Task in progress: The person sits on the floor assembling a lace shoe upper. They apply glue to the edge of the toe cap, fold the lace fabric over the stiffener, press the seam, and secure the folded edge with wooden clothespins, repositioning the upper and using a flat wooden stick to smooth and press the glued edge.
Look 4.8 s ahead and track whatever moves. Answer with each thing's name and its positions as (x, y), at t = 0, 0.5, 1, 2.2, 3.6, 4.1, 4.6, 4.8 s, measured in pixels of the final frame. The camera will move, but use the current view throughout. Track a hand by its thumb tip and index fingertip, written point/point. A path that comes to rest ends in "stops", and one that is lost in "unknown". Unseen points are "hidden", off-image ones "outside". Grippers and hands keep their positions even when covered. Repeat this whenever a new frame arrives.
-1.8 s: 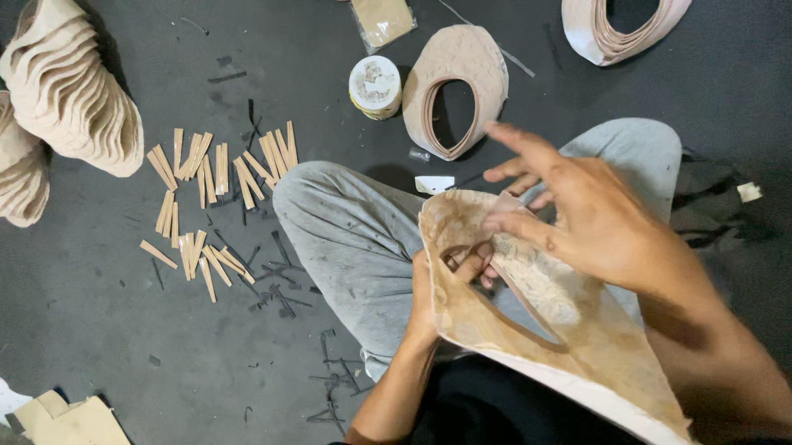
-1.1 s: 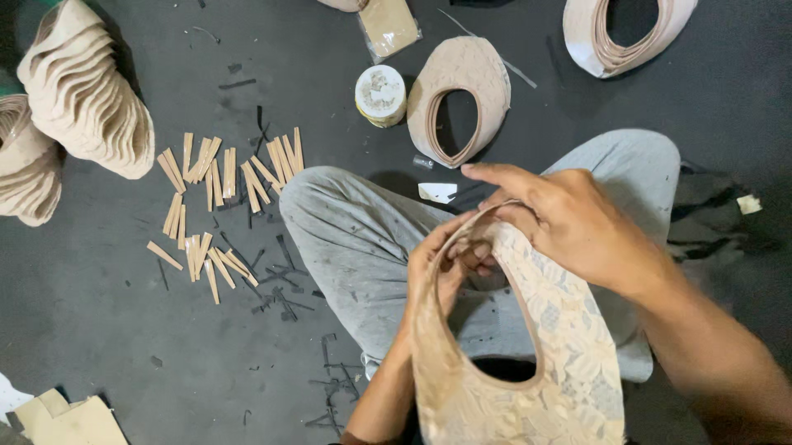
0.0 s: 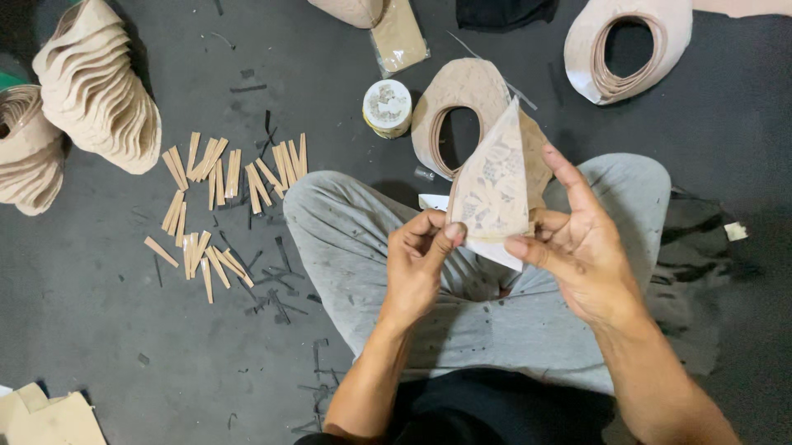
beige lace shoe upper: (497, 185) (489, 203) (488, 209) (506, 209) (586, 193) (541, 125) (527, 140) (503, 109)
left hand: (456, 227)/(461, 234) (453, 226)/(459, 233) (476, 245)/(478, 244) (460, 264)/(466, 268) (481, 417)/(479, 411) (396, 312)/(398, 319) (384, 236)/(390, 225) (356, 232)/(365, 221)
right hand: (514, 250)/(548, 153) (550, 215)/(550, 154) (502, 245)/(542, 150) (506, 270)/(522, 180) (629, 195)/(605, 175) (541, 129)/(542, 114) (475, 93)/(491, 80) (463, 90)/(480, 72)

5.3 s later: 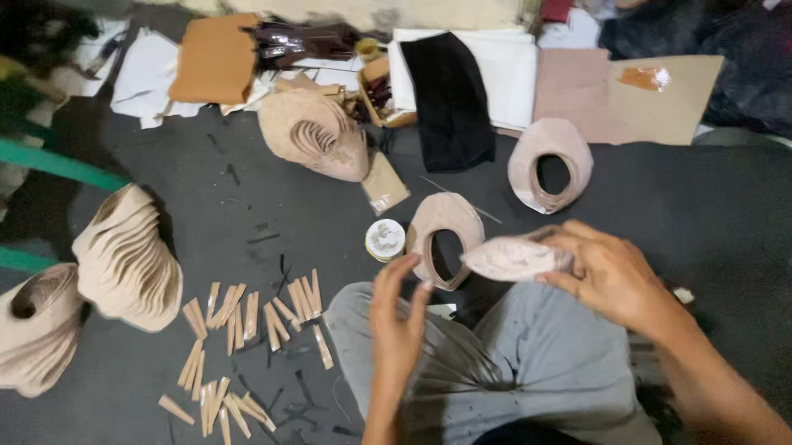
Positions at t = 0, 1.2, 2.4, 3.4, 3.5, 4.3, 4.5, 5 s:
beige lace shoe upper: (517, 257) (551, 162) stops
flat tan strip: (324, 344) (324, 344) (324, 344) (515, 263) (518, 259) (487, 242) (485, 254) (481, 251)
left hand: (423, 288)/(411, 265) (350, 302)/(338, 287) (298, 375)/(293, 374) (423, 289)/(420, 277) (418, 278)/(408, 267) (432, 257)/(438, 253) stops
right hand: (539, 279)/(543, 245) (552, 197)/(555, 181) (525, 296)/(525, 280) (491, 281)/(485, 271) (486, 280)/(484, 264) (466, 250)/(469, 243) (461, 264)/(470, 254) (468, 260)/(476, 255)

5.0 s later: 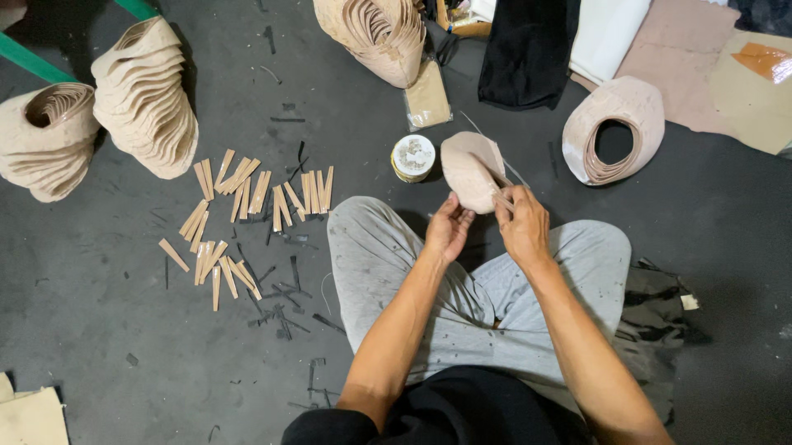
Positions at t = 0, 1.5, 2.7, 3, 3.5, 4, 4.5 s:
beige lace shoe upper: (474, 172) (474, 203) (780, 231) (722, 211) (487, 212) (493, 222) (493, 222)
stack of beige shoe uppers: (478, 164) (506, 198) (582, 122) (586, 177) stops
flat tan strip: (504, 200) hidden hidden hidden (667, 255) (582, 246) (571, 250)
left hand: (455, 185)/(464, 184) (534, 215)/(524, 175) (460, 132)/(511, 132) (476, 218)/(481, 214) (536, 227)/(535, 198) (526, 228)/(521, 202) (529, 226)/(522, 201)
right hand: (496, 198)/(506, 195) (542, 234)/(561, 231) outside (770, 271)/outside (632, 234)/(628, 210) (609, 252)/(609, 204) (610, 251)/(607, 218)

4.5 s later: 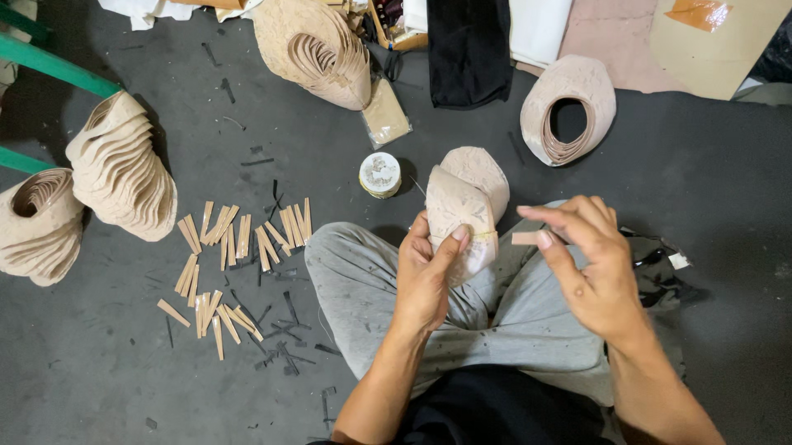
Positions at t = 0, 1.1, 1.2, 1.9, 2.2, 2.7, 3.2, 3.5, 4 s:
beige lace shoe upper: (460, 222) (464, 232) (461, 225) (451, 237) (452, 235) (450, 236) (455, 236) (452, 234) (449, 235)
flat tan strip: (530, 237) (535, 223) (533, 225) (564, 210) (558, 202) (560, 199) (563, 197) (551, 206) (542, 212)
left hand: (464, 228)/(456, 204) (447, 238)/(442, 212) (449, 240)/(461, 224) (462, 254)/(465, 233) (462, 254)/(466, 234) (468, 256)/(467, 231) stops
right hand: (539, 238)/(528, 208) (522, 229)/(513, 222) (515, 237)/(510, 225) (537, 227)/(534, 208) (532, 221)/(530, 201) (531, 218)/(530, 197) (533, 216)/(532, 196) (523, 224)/(524, 203) (512, 230)/(514, 210)

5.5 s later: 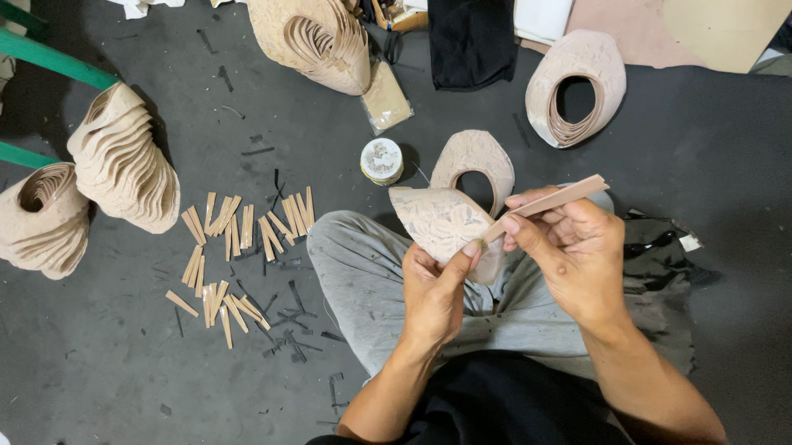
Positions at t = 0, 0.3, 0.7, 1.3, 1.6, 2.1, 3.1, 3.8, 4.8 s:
beige lace shoe upper: (447, 229) (443, 230) (444, 226) (453, 230) (454, 234) (439, 224) (423, 198) (615, 158) (529, 357)
flat tan strip: (544, 204) (544, 208) (548, 216) (546, 215) (536, 208) (505, 195) (475, 183) (489, 257) hidden
left hand: (473, 248)/(469, 226) (481, 247)/(468, 231) (481, 252)/(467, 232) (482, 253)/(474, 235) (489, 265)/(484, 241) (468, 242)/(458, 223) (452, 244)/(441, 212) (461, 237)/(470, 207) (482, 279)/(487, 264)
right hand: (511, 223)/(512, 199) (507, 230)/(507, 206) (516, 231)/(516, 210) (515, 228)/(512, 210) (511, 232)/(506, 223) (532, 203)/(544, 180) (559, 195)/(564, 169) (587, 249)/(595, 209) (511, 277)/(495, 232)

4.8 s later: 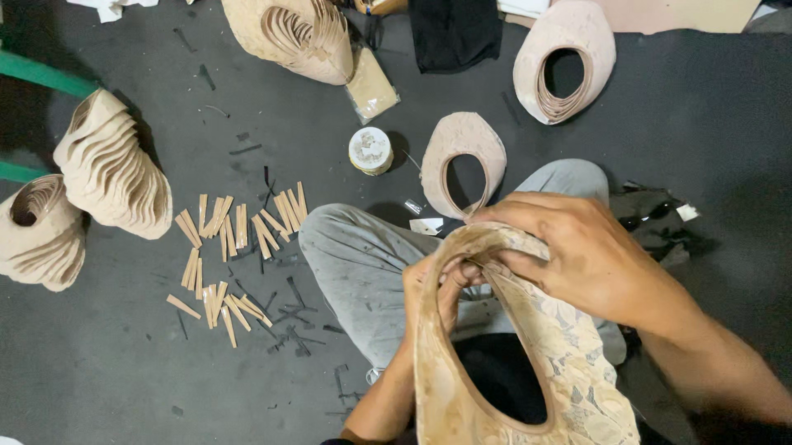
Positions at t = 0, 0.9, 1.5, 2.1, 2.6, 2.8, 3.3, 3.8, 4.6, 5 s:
beige lace shoe upper: (520, 340) (516, 328) (534, 343) (517, 341) (491, 281) (520, 335) (513, 338) (520, 344) (523, 336) (533, 263)
flat tan strip: hidden (493, 238) (495, 237) (495, 226) (497, 219) (497, 223) (480, 225) (485, 228) (494, 222) (480, 223)
left hand: (471, 264)/(476, 249) (453, 250)/(466, 237) (467, 251)/(470, 237) (463, 240)/(468, 226) (464, 242)/(458, 230) (466, 242)/(460, 230) (465, 241)/(464, 231) (474, 244)/(480, 235) (468, 246)/(473, 231) (458, 249)/(465, 241)
right hand: (496, 261)/(477, 216) (508, 239)/(510, 220) (498, 247)/(504, 234) (489, 233)/(497, 219) (486, 230)/(485, 211) (484, 234)/(487, 212) (486, 241)/(478, 182) (481, 237)/(478, 218) (489, 227)/(488, 209) (501, 198)/(487, 191)

